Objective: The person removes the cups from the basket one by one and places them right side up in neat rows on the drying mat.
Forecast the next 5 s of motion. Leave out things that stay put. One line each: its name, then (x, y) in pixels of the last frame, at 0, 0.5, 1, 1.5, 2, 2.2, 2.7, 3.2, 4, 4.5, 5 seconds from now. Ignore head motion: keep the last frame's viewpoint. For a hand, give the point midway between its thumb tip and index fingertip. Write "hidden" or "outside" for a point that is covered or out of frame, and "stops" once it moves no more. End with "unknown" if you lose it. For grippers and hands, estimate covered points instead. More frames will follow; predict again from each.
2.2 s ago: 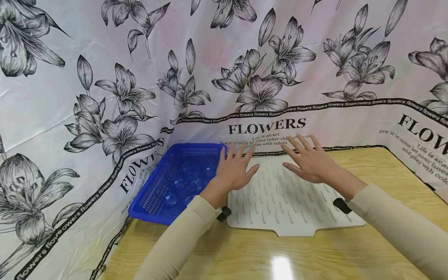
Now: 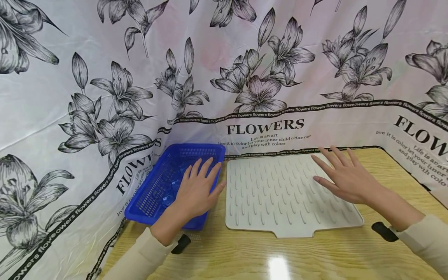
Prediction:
left hand: (227, 172) (219, 176) (210, 181) (197, 187) (195, 193) (194, 193) (189, 191) (186, 190) (186, 190) (188, 190) (189, 191)
right hand: (316, 167) (322, 172) (328, 178) (334, 185) (336, 192) (337, 194) (337, 200) (338, 203) stops

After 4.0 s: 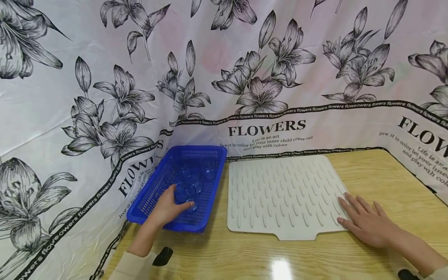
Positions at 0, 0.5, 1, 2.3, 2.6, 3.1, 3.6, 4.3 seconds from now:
clear blue-tinted cup: (186, 199) (186, 199) (187, 198) (190, 199) (191, 198) (192, 196) (192, 193) (194, 187)
left hand: (188, 192) (190, 192) (191, 193) (198, 194) (199, 193) (200, 190) (200, 187) (201, 181)

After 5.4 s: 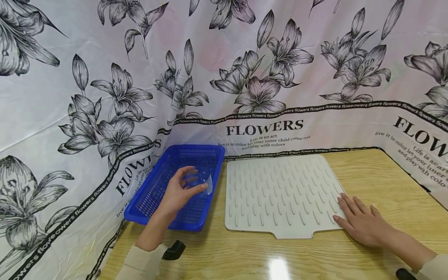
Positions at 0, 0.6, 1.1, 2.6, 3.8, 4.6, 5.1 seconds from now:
clear blue-tinted cup: (199, 182) (207, 178) (215, 175) (237, 170) (252, 169) (264, 166) (266, 164)
left hand: (204, 175) (212, 171) (220, 169) (241, 164) (256, 163) (267, 160) (270, 160)

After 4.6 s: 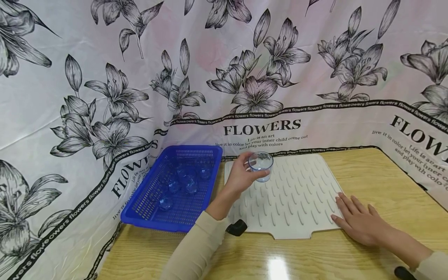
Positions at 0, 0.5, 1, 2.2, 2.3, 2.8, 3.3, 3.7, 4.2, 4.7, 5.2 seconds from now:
clear blue-tinted cup: (261, 166) (264, 165) (266, 162) (279, 162) (280, 162) (285, 164) (287, 167) (288, 168) (295, 168) (300, 169) (302, 169)
left hand: (264, 160) (268, 160) (270, 157) (282, 157) (283, 158) (288, 159) (289, 163) (291, 164) (297, 163) (302, 164) (304, 164)

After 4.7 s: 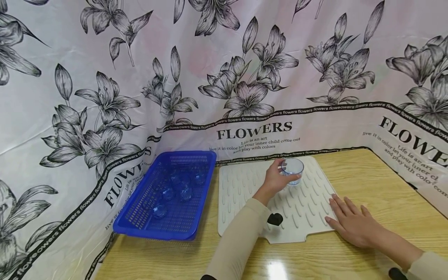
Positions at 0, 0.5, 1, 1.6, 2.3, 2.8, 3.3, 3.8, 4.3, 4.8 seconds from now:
left hand: (295, 166) (296, 166) (297, 166) (296, 165) (295, 166) (289, 164) (280, 163) (274, 166) (269, 170) (262, 174)

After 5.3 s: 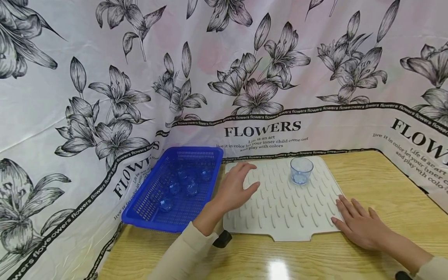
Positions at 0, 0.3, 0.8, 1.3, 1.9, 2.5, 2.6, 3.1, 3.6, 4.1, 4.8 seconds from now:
left hand: (261, 174) (252, 177) (229, 178) (207, 182) (177, 181) (165, 185) (165, 186) (165, 189) (164, 191) stops

